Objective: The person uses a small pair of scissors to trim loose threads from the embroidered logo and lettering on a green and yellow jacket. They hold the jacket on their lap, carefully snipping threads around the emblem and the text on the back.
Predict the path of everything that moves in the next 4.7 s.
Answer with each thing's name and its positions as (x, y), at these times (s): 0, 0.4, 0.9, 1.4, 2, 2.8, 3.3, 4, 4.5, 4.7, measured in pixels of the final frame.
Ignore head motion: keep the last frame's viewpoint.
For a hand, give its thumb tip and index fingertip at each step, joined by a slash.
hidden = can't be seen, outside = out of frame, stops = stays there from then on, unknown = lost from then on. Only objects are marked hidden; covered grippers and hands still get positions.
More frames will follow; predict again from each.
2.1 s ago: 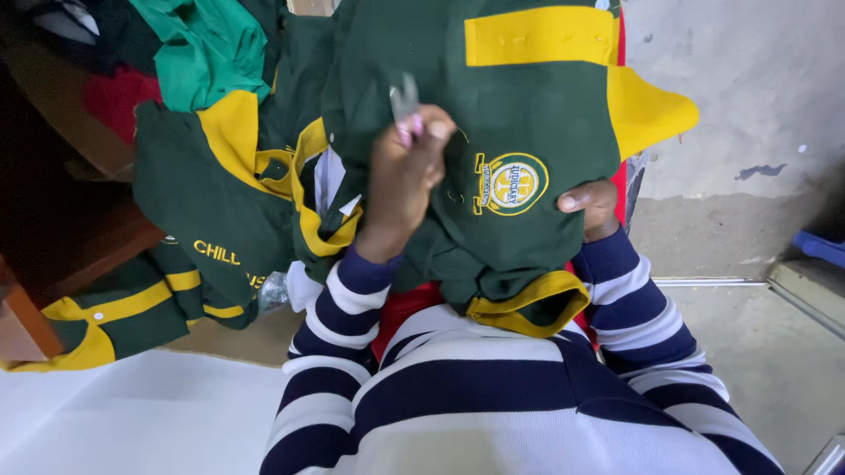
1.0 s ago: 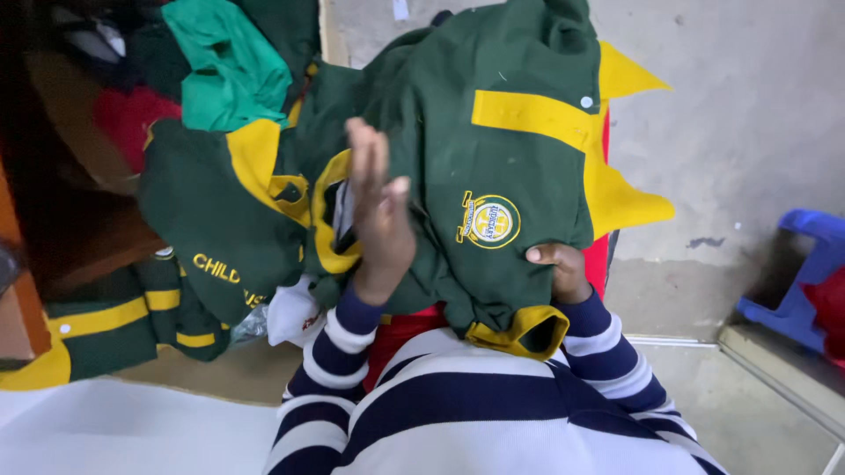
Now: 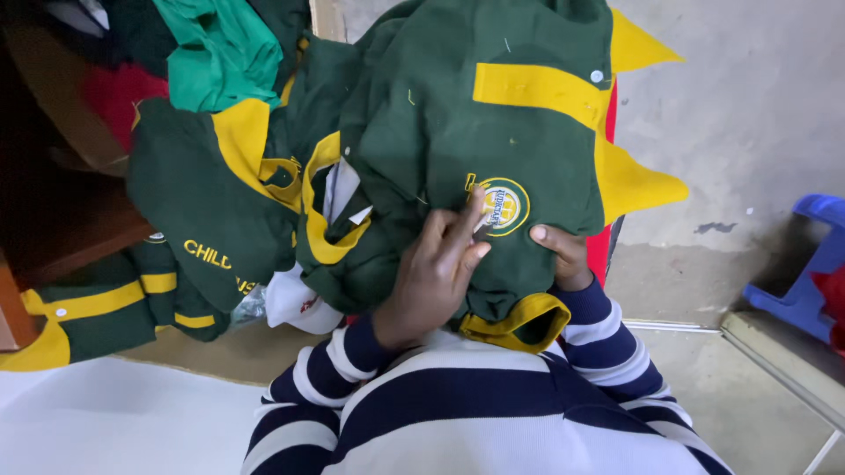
small pink thread snips: (473, 237) (486, 244) (488, 241) (488, 240) (489, 237) (492, 232) (485, 233) (488, 227) stops
left hand: (491, 254)/(483, 201) (491, 258)/(495, 226) (490, 253)/(499, 222) (493, 254)/(502, 223) (491, 250)/(497, 218) (496, 243)/(504, 217) (494, 239)/(503, 213) stops
right hand: (538, 233)/(543, 191) (531, 232)/(541, 191) (527, 231)/(533, 192) stops

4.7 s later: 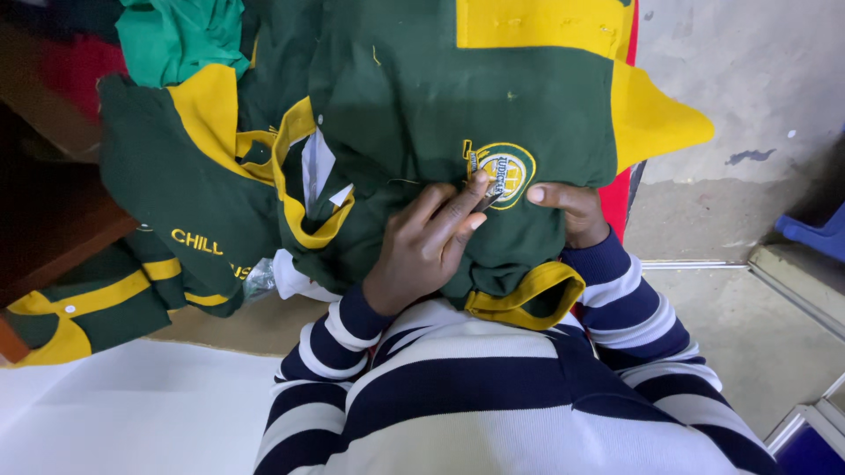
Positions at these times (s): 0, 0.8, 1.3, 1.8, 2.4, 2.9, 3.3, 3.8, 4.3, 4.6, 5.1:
small pink thread snips: (481, 206) (484, 208) (485, 205) (486, 206) (476, 206) (473, 204) (472, 211) (450, 179) (454, 165) (452, 162) (457, 157)
left hand: (483, 224)/(494, 185) (490, 225)/(499, 185) (488, 220)/(497, 185) (494, 220)/(497, 181) (479, 220)/(481, 187) (485, 211)/(497, 182) (485, 229)/(485, 181) (472, 198)/(505, 169) (482, 194)/(498, 170) (478, 189)/(496, 166) (476, 183)/(499, 170)
right hand: (530, 200)/(532, 146) (532, 201)/(532, 149) (531, 201)/(536, 149) (525, 202)/(529, 151) (523, 202)/(527, 148) (525, 202)/(531, 152) (525, 201)/(530, 148) (525, 203)/(530, 147) (516, 210)/(522, 157) (522, 209)/(529, 153) (527, 205)/(526, 152)

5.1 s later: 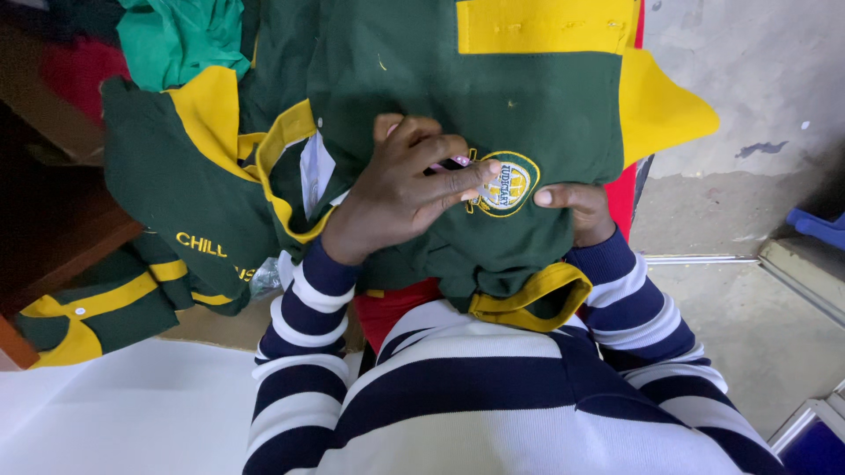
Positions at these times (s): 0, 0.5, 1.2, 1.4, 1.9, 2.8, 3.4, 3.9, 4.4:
small pink thread snips: (456, 165) (454, 162) (474, 172) (471, 228) (389, 234) (428, 169) (316, 222) (407, 171) (458, 237)
green and yellow embroidered jacket: (492, 116) (491, 118) (489, 114) (486, 111) (492, 110) (497, 134) (517, 92) (444, 126) (386, 154)
left hand: (474, 190)/(498, 178) (478, 189)/(497, 176) (475, 186)/(485, 149) (524, 270)/(510, 184) (448, 205)/(475, 132) (446, 174)/(445, 103) (318, 180)/(339, 124) (391, 166)/(456, 112) (350, 275)/(348, 261)
right hand: (529, 208)/(527, 154) (528, 208)/(527, 155) (527, 203)/(530, 146) (534, 200)/(537, 148) (542, 212)/(544, 154) (567, 185)/(599, 107) (570, 178)/(570, 175) (456, 321)/(417, 317) outside

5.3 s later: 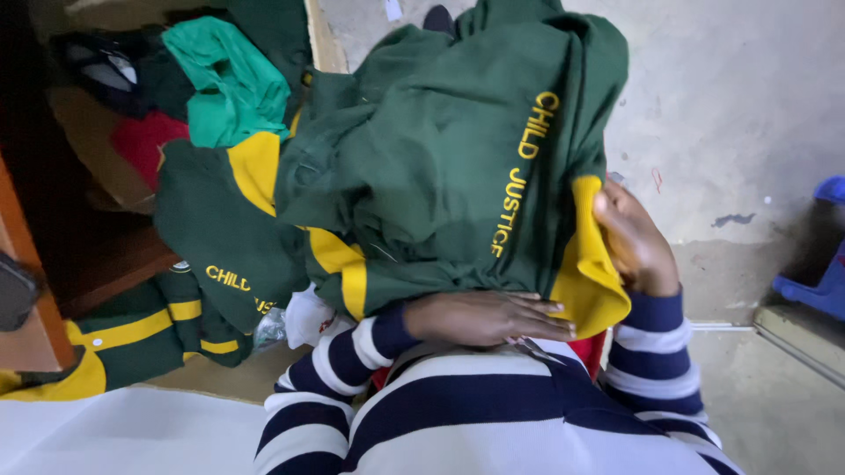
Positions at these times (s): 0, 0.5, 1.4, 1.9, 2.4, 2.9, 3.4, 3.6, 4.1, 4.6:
small pink thread snips: (526, 346) (533, 348) (406, 217) (225, 228) (362, 239) (222, 186) (500, 264) (477, 256) hidden hidden
green and yellow embroidered jacket: (469, 165) (465, 173) (454, 150) (188, 183) (240, 172) stops
green and yellow embroidered jacket: (330, 237) (330, 237) (330, 237) (330, 237) (390, 174) (395, 171) (441, 168) (426, 164) (426, 172) (430, 122)
left hand: (534, 348)/(577, 343) (532, 341)/(568, 320) (406, 193)/(407, 165) (226, 246)/(210, 222) (367, 236)/(355, 192) (231, 164)/(237, 148) (504, 269)/(519, 264) (446, 256)/(469, 230) (301, 183)/(277, 161) (281, 196)/(275, 175)
right hand: (593, 206)/(571, 188) (533, 267)/(535, 258) (540, 171)/(521, 144) (479, 198)/(475, 180) (463, 218)/(469, 206) (461, 231)/(498, 235) (493, 199)/(490, 192) (501, 207)/(488, 183) (507, 114)/(497, 96) (644, 143)/(601, 69)

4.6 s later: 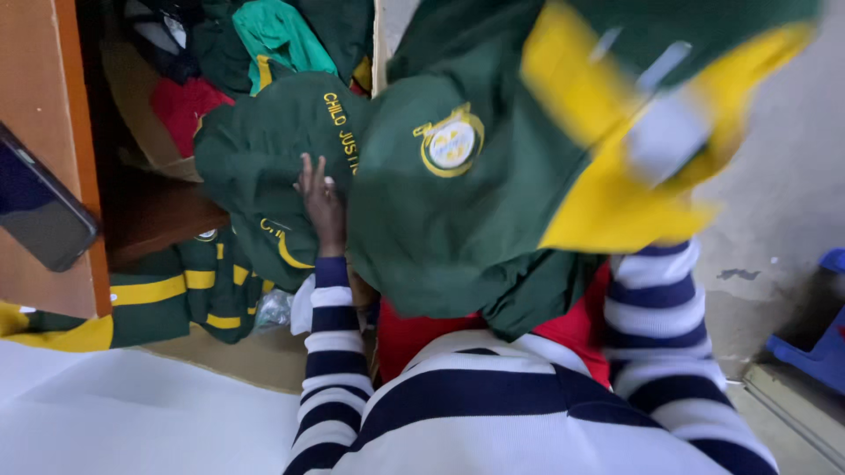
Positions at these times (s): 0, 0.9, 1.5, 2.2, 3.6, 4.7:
small pink thread snips: hidden hidden (388, 294) (508, 258) (515, 264) (513, 257)
green and yellow embroidered jacket: (515, 132) (537, 173) (521, 197) (508, 187) (518, 187) (509, 189)
left hand: (324, 180)/(319, 158) (484, 278)/(501, 264) (449, 275)/(427, 261) (514, 279)/(509, 250) (518, 282)/(519, 259) (511, 274)/(516, 254)
right hand: (728, 185)/(709, 109) (654, 190)/(651, 173) (545, 262)/(541, 228) (557, 243)/(558, 215) (559, 234)/(555, 214) (560, 239)/(558, 208)

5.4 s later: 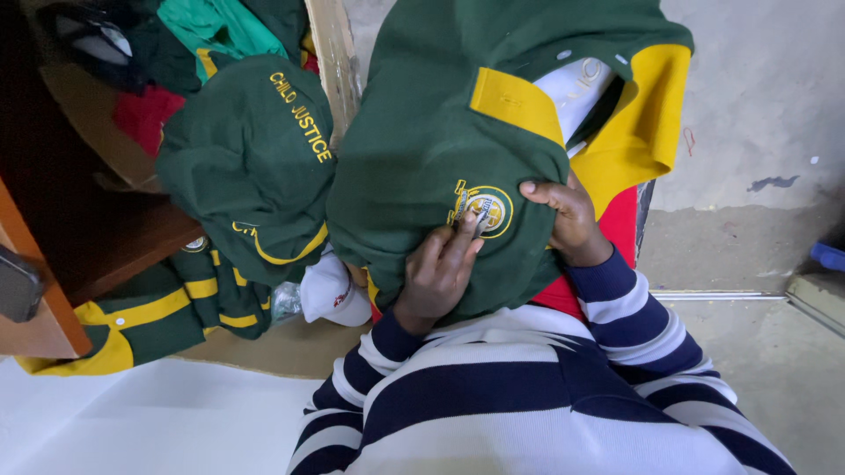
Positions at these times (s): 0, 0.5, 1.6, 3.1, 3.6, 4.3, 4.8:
small pink thread snips: (478, 226) (476, 226) (459, 210) (465, 235) (465, 246) (483, 242) (481, 236)
left hand: (482, 245)/(478, 222) (480, 241)/(479, 219) (466, 234)/(458, 207) (467, 248)/(467, 225) (471, 260)/(467, 238) (492, 259)/(478, 238) (483, 252)/(479, 238)
right hand: (530, 194)/(523, 155) (541, 201)/(537, 163) (533, 204)/(513, 169) (564, 173)/(520, 160) stops

